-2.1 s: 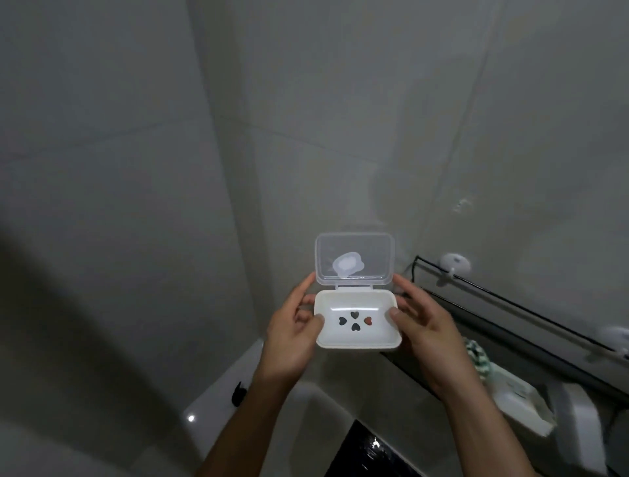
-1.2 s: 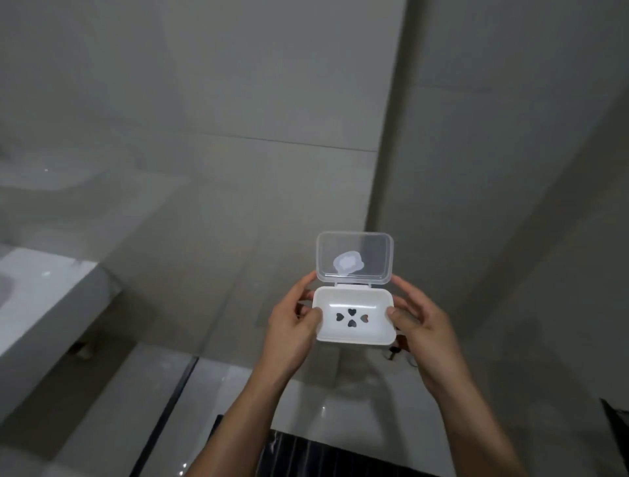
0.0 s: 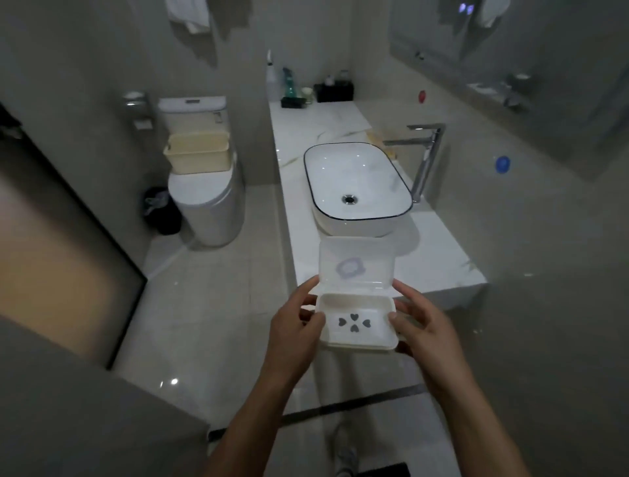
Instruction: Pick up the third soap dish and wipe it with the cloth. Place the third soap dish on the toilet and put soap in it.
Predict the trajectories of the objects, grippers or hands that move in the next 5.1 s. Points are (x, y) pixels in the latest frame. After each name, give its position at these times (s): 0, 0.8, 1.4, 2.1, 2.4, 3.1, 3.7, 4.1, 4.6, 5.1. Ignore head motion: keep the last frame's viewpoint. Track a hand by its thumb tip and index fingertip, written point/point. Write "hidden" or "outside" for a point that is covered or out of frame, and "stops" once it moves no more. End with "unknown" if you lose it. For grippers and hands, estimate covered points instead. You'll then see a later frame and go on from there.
white soap dish with clear lid and heart-shaped holes: (356, 307) (251, 199) (225, 155) (191, 130) (191, 129) (189, 152) (202, 178) (200, 174) (193, 159) (193, 159)
left hand: (318, 315)/(323, 277) (227, 209)/(224, 185) (203, 158)/(208, 144) (175, 137)/(174, 123) (176, 135)/(175, 124) (178, 157)/(180, 149) (191, 180)/(192, 176) (189, 177)/(189, 173) (181, 145)/(180, 140) (189, 159)/(187, 154)
right hand: (391, 316)/(392, 282) (274, 197)/(268, 172) (244, 158)/(241, 140) (207, 130)/(205, 119) (205, 130)/(203, 119) (195, 151)/(200, 147) (212, 176)/(214, 172) (209, 171)/(211, 170) (201, 138)/(199, 138) (195, 154)/(196, 151)

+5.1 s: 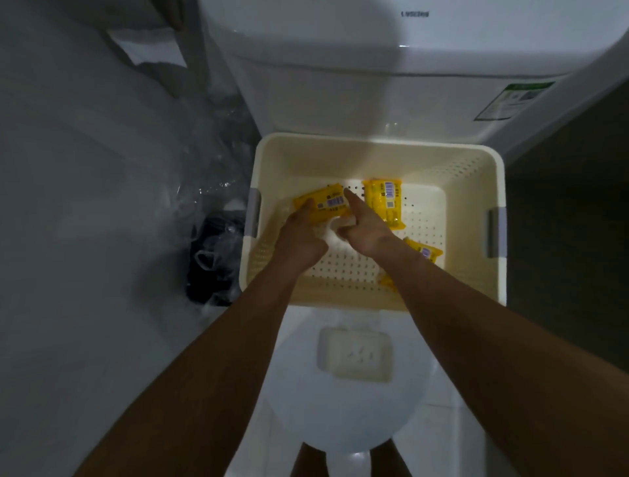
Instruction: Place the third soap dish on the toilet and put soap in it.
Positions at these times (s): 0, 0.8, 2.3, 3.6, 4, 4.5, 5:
white soap dish with clear lid and heart-shaped holes: (358, 352) (358, 352) (358, 352) (358, 352) (358, 352) (358, 352) (365, 367)
yellow wrapped soap bar: (321, 204) (348, 226) (360, 385) (362, 364) (362, 365) stops
left hand: (322, 239)/(313, 197) (336, 234)/(327, 218) (340, 378)/(335, 367) (345, 349)/(332, 353) (346, 358)/(335, 357) (340, 345)/(328, 305) (337, 378)/(330, 362)
right hand: (341, 224)/(344, 189) (367, 233)/(368, 215) (365, 389)/(377, 369) (387, 356)/(392, 352) (390, 370)/(389, 356) (398, 350)/(415, 326) (403, 383)/(405, 369)

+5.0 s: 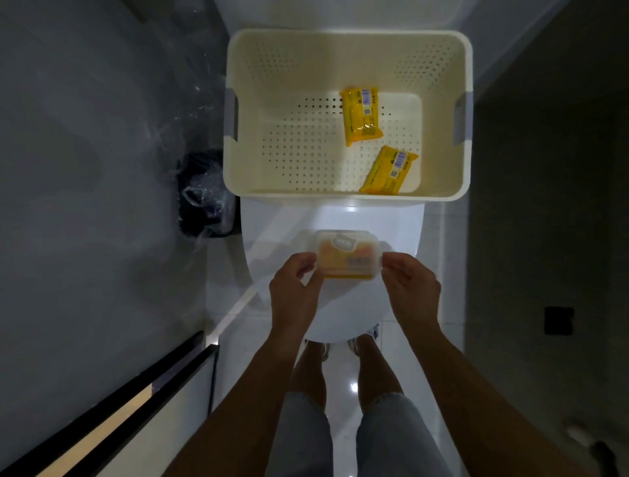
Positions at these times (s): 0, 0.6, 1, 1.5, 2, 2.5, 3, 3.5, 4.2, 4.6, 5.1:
white soap dish with clear lid and heart-shaped holes: (347, 255) (354, 261) (394, 248) hidden hidden hidden hidden hidden outside outside outside
yellow wrapped soap bar: (347, 260) (351, 263) (376, 245) outside hidden hidden hidden outside outside outside outside
left hand: (323, 267)/(315, 255) (330, 271)/(322, 256) (343, 257)/(329, 232) unknown
right hand: (381, 267)/(383, 257) (371, 269)/(378, 255) (418, 264)/(433, 238) unknown

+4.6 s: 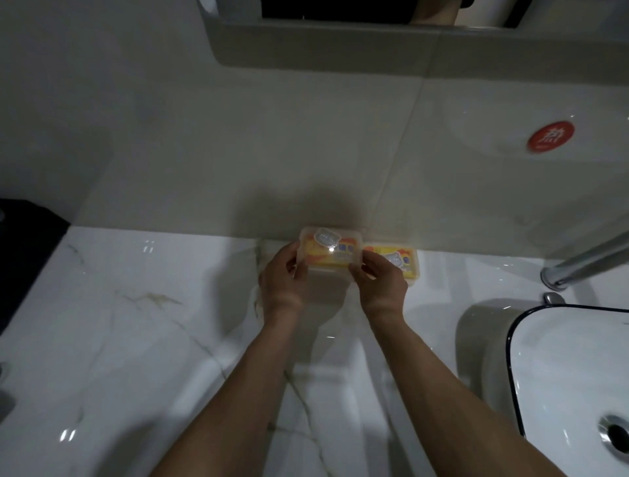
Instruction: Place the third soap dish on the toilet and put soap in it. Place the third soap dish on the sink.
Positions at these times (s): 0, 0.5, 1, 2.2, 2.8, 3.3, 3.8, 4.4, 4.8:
white soap dish with clear lid and heart-shaped holes: (330, 248) (329, 247) (330, 246) (328, 234) (328, 234) (328, 234) (328, 234) hidden hidden
yellow wrapped soap bar: (330, 250) (330, 249) (330, 248) (328, 237) (328, 237) (328, 237) (328, 237) hidden hidden
left hand: (303, 262)/(301, 243) (307, 258)/(300, 241) (306, 260)/(297, 243) (348, 302)/(330, 265) (486, 470)/(459, 377) outside unknown
right hand: (351, 265)/(356, 255) (355, 260)/(360, 250) (363, 270)/(359, 257) (404, 308)/(410, 276) outside/(598, 402) outside unknown

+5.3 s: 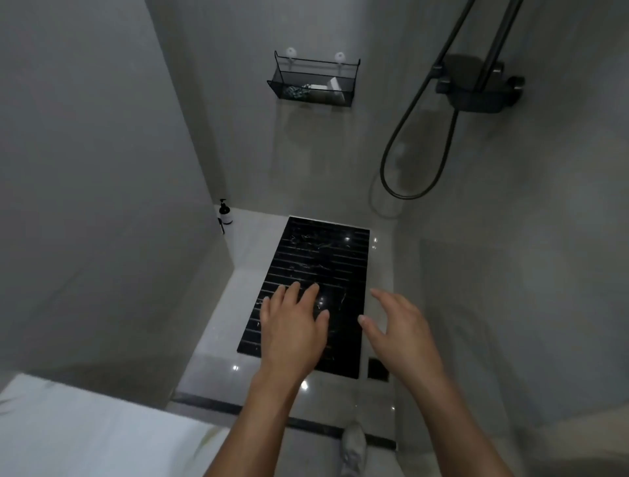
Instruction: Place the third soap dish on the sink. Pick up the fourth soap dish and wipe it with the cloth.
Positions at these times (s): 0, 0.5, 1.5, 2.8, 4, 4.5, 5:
white soap dish with clear lid and smiley-face holes: (318, 90) (318, 90) (318, 90) (319, 83) (318, 68) (323, 77) (323, 77)
green and white striped cloth: (297, 92) (297, 92) (297, 92) (297, 92) (297, 92) (304, 93) (304, 78)
left hand: (324, 306)/(314, 278) (320, 190)/(310, 176) (296, 107)/(292, 101) (314, 83)/(312, 81) (316, 62)/(319, 57) (302, 87)/(305, 84) (301, 72)/(301, 71)
right hand: (362, 313)/(372, 285) (343, 194)/(349, 181) (308, 102)/(315, 98) (321, 82)/(324, 81) (316, 72)/(320, 69) (327, 74)/(330, 74) (328, 76)/(330, 72)

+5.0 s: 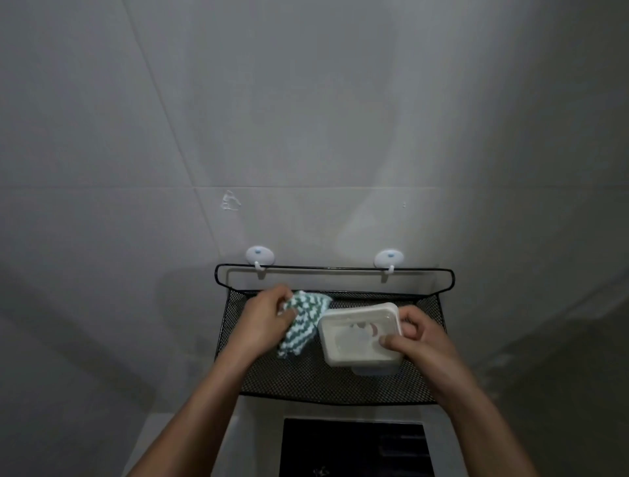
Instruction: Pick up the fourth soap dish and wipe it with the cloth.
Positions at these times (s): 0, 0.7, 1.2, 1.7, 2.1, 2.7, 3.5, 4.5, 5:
white soap dish with clear lid and smiley-face holes: (361, 335) (359, 329) (354, 321) (363, 330) (359, 324) (371, 294) (356, 288) (358, 279) (361, 272)
green and white striped cloth: (302, 319) (355, 305) (327, 305) (361, 303) (331, 303) (321, 321) (313, 301) (320, 268) (324, 310)
left hand: (293, 309)/(293, 308) (377, 302)/(381, 287) (315, 296)/(337, 283) (383, 305)/(380, 300) (340, 294)/(351, 283) (308, 311)/(320, 282) (315, 287)/(300, 270) (324, 268)/(322, 244) (344, 309)/(326, 292)
right hand: (378, 343)/(381, 324) (358, 336)/(358, 302) (371, 334)/(371, 299) (363, 333)/(363, 295) (375, 336)/(378, 297) (402, 302)/(388, 283) (380, 301)/(377, 274) (372, 301)/(360, 292) (360, 301)/(369, 277)

